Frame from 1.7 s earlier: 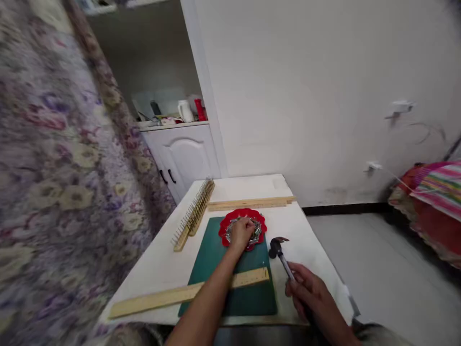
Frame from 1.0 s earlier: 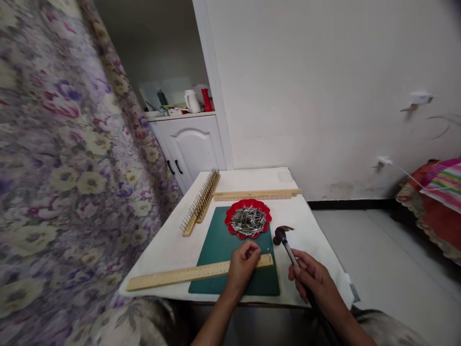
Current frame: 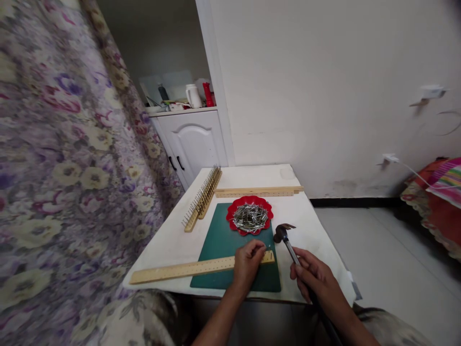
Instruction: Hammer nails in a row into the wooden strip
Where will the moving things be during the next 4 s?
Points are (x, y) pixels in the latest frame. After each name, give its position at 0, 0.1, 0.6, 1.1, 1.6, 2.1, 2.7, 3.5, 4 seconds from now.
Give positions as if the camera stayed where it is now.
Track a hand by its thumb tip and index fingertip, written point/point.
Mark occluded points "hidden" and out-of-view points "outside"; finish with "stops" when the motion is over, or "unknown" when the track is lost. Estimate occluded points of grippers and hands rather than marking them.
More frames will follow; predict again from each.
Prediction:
claw hammer: (290, 250) (290, 250) (278, 257) (277, 258) (279, 257) (288, 249) (289, 245) stops
left hand: (265, 248)/(266, 251) (265, 249)/(266, 251) (266, 250)/(267, 252) (266, 251)/(266, 254) (266, 251)/(266, 255) (265, 254)/(267, 254) (254, 221)/(257, 221) (254, 218)/(257, 219) (256, 217)/(258, 219)
right hand: (295, 263)/(287, 249) (295, 263)/(287, 250) (284, 272)/(276, 257) (283, 272)/(275, 258) (284, 273)/(276, 259) (293, 263)/(286, 250) (294, 258)/(288, 246) stops

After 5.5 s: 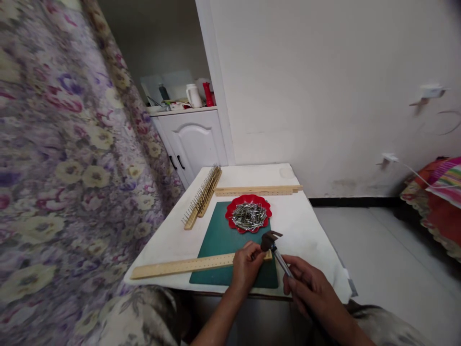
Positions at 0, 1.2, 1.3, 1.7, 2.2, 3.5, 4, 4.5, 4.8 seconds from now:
claw hammer: (279, 259) (279, 261) (279, 260) (277, 262) (285, 254) (297, 240) (295, 238) (294, 242) (293, 243)
steel nail: hidden hidden hidden hidden hidden hidden hidden (247, 224) (241, 236)
left hand: (264, 251)/(265, 257) (263, 253)/(264, 258) (264, 254)/(264, 259) (263, 254)/(264, 259) (263, 255)/(266, 257) (253, 232)/(255, 232) (254, 213)/(255, 216) (246, 226)/(248, 228) (237, 244)/(239, 250)
right hand: (286, 275)/(277, 261) (285, 278)/(276, 263) (287, 278)/(277, 263) (284, 279)/(275, 264) (291, 269)/(283, 254) (302, 253)/(294, 240) (302, 252)/(292, 240) (299, 254)/(292, 243) (297, 255)/(291, 243)

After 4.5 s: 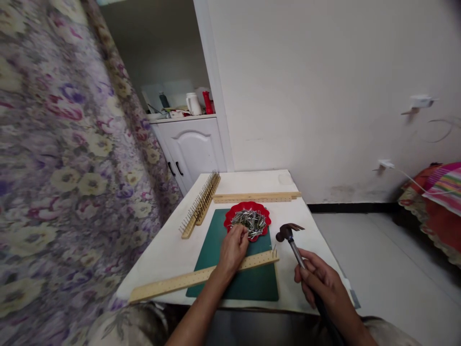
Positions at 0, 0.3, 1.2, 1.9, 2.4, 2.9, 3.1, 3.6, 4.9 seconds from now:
claw hammer: (295, 252) (294, 253) (294, 254) (292, 255) (281, 258) (277, 258) stops
steel nail: (247, 233) (241, 245) (266, 250) stops
left hand: (246, 235)/(248, 237) (236, 254)/(239, 260) (265, 250)/(267, 255) (267, 251)/(267, 255) (267, 252)/(265, 257) stops
right hand: (301, 265)/(294, 253) (299, 266)/(292, 253) (297, 266)/(292, 253) (297, 268)/(290, 254) (284, 271)/(277, 256) (280, 272)/(274, 257) stops

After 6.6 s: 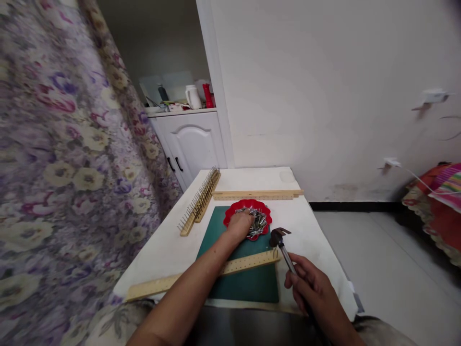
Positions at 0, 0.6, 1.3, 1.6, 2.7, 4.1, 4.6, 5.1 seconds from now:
steel nail: hidden hidden hidden hidden hidden hidden (248, 223) (277, 284)
left hand: (251, 219)/(252, 222) (237, 221)/(240, 220) (257, 217)/(250, 209) unknown

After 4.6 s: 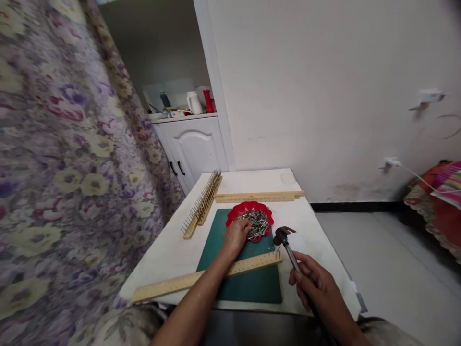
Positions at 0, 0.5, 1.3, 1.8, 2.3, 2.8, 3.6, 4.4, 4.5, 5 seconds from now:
claw hammer: (290, 254) (294, 253) (297, 259) (302, 257) (299, 257) (286, 267) stops
steel nail: (250, 225) (280, 284) (277, 278) (270, 257) stops
left hand: (250, 227)/(251, 230) (277, 284)/(281, 293) (277, 279)/(278, 282) (268, 257)/(270, 262) (269, 257)/(270, 261) (269, 258)/(270, 263) (270, 259)/(271, 263) (269, 259)/(269, 265) stops
right hand: (295, 267)/(288, 255) (288, 273)/(290, 251) (295, 279)/(296, 257) (299, 273)/(299, 255) (298, 274)/(297, 256) (291, 283)/(282, 266) (291, 282)/(283, 266) (290, 284)/(281, 269) stops

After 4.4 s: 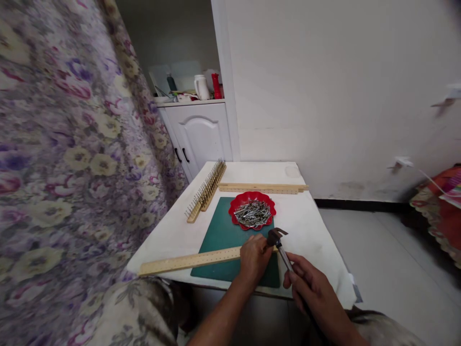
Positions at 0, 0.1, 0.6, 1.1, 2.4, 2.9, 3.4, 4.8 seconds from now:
claw hammer: (283, 256) (284, 255) (285, 254) (293, 249) (294, 246) (292, 245) (293, 247) (297, 248)
wooden strip with marked holes: (210, 258) (210, 258) (210, 258) (210, 258) (210, 258) (202, 253) (203, 256) (207, 258)
steel nail: (272, 247) (271, 247) (272, 245) (270, 246) (262, 244) stops
left hand: (269, 247)/(268, 252) (269, 247)/(268, 252) (269, 247)/(268, 253) (268, 249)/(269, 249) (260, 232)/(265, 232) (265, 233)/(271, 235) (256, 254)/(254, 235) (283, 272)/(283, 252)
right hand: (290, 269)/(282, 256) (291, 269)/(282, 257) (290, 269)/(282, 256) (299, 265)/(291, 249) (298, 258)/(292, 247) (296, 255)/(290, 246) (297, 258)/(291, 247) (301, 261)/(295, 248)

